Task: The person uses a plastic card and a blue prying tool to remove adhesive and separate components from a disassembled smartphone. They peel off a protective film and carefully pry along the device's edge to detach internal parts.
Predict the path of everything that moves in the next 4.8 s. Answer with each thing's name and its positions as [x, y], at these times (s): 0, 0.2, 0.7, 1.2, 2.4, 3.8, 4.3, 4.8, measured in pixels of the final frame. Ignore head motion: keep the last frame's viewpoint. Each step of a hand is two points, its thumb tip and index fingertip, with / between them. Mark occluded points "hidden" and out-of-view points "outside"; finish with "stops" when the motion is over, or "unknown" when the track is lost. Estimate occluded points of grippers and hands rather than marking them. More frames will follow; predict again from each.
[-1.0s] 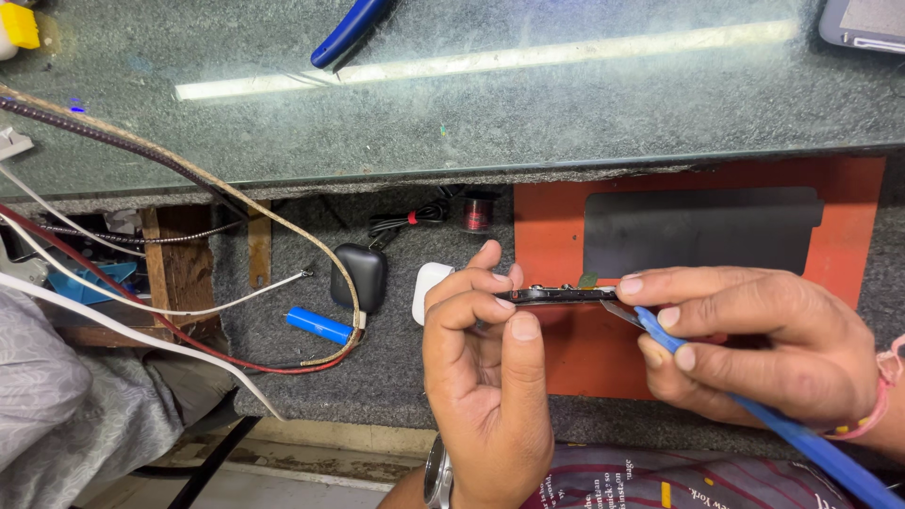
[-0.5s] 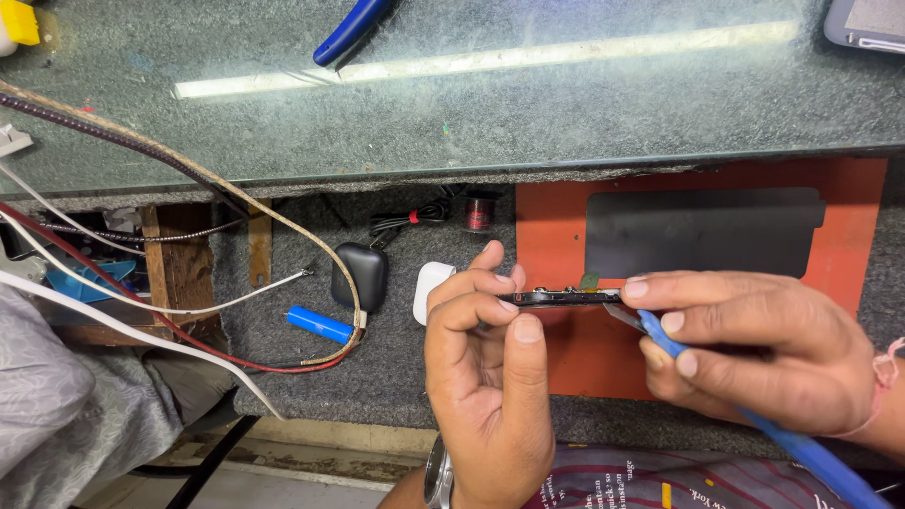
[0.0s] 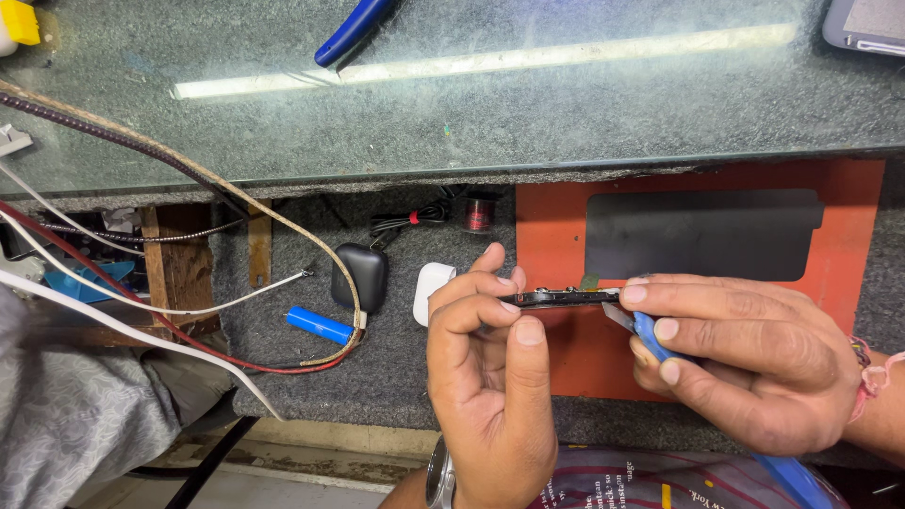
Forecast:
blue prying tool: [721, 413] [719, 413] [762, 387] [764, 404] [741, 413] [727, 398] [722, 396] [758, 396]
right hand: [662, 346]/[670, 335] [657, 344]/[671, 338] [658, 354]/[696, 344] [674, 352]/[690, 343] [672, 350]/[675, 327] [670, 340]/[667, 318] [656, 331]/[671, 342] [684, 345]/[670, 321]

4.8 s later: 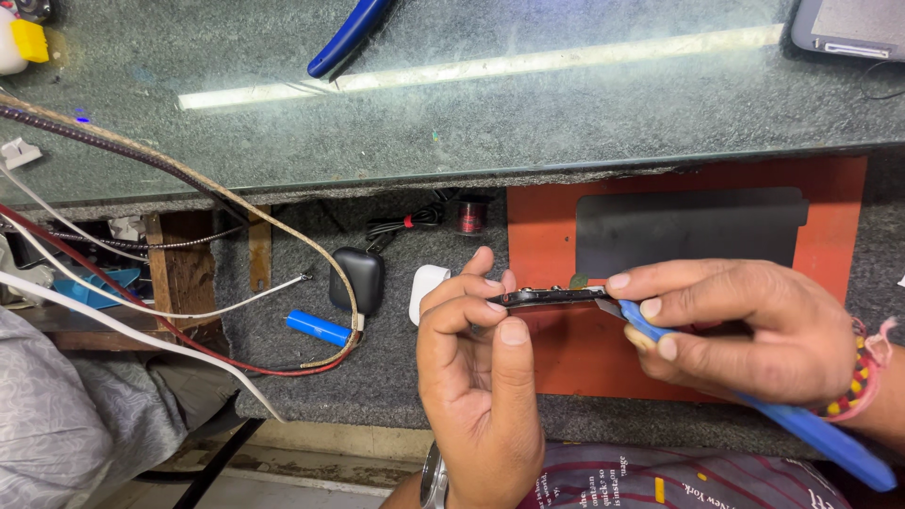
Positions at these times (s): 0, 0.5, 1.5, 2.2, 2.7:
black disassembled smartphone: [550, 296] [550, 298] [552, 302] [544, 314] [541, 311]
blue prying tool: [747, 394] [756, 375] [754, 368] [751, 384] [736, 404]
left hand: [514, 327]/[500, 309] [513, 328]/[499, 311] [512, 329]/[500, 315] [533, 333]/[490, 325] [529, 325]/[485, 323]
right hand: [674, 347]/[659, 322] [663, 344]/[665, 320] [661, 344]/[665, 328] [644, 367]/[664, 349] [645, 362]/[649, 344]

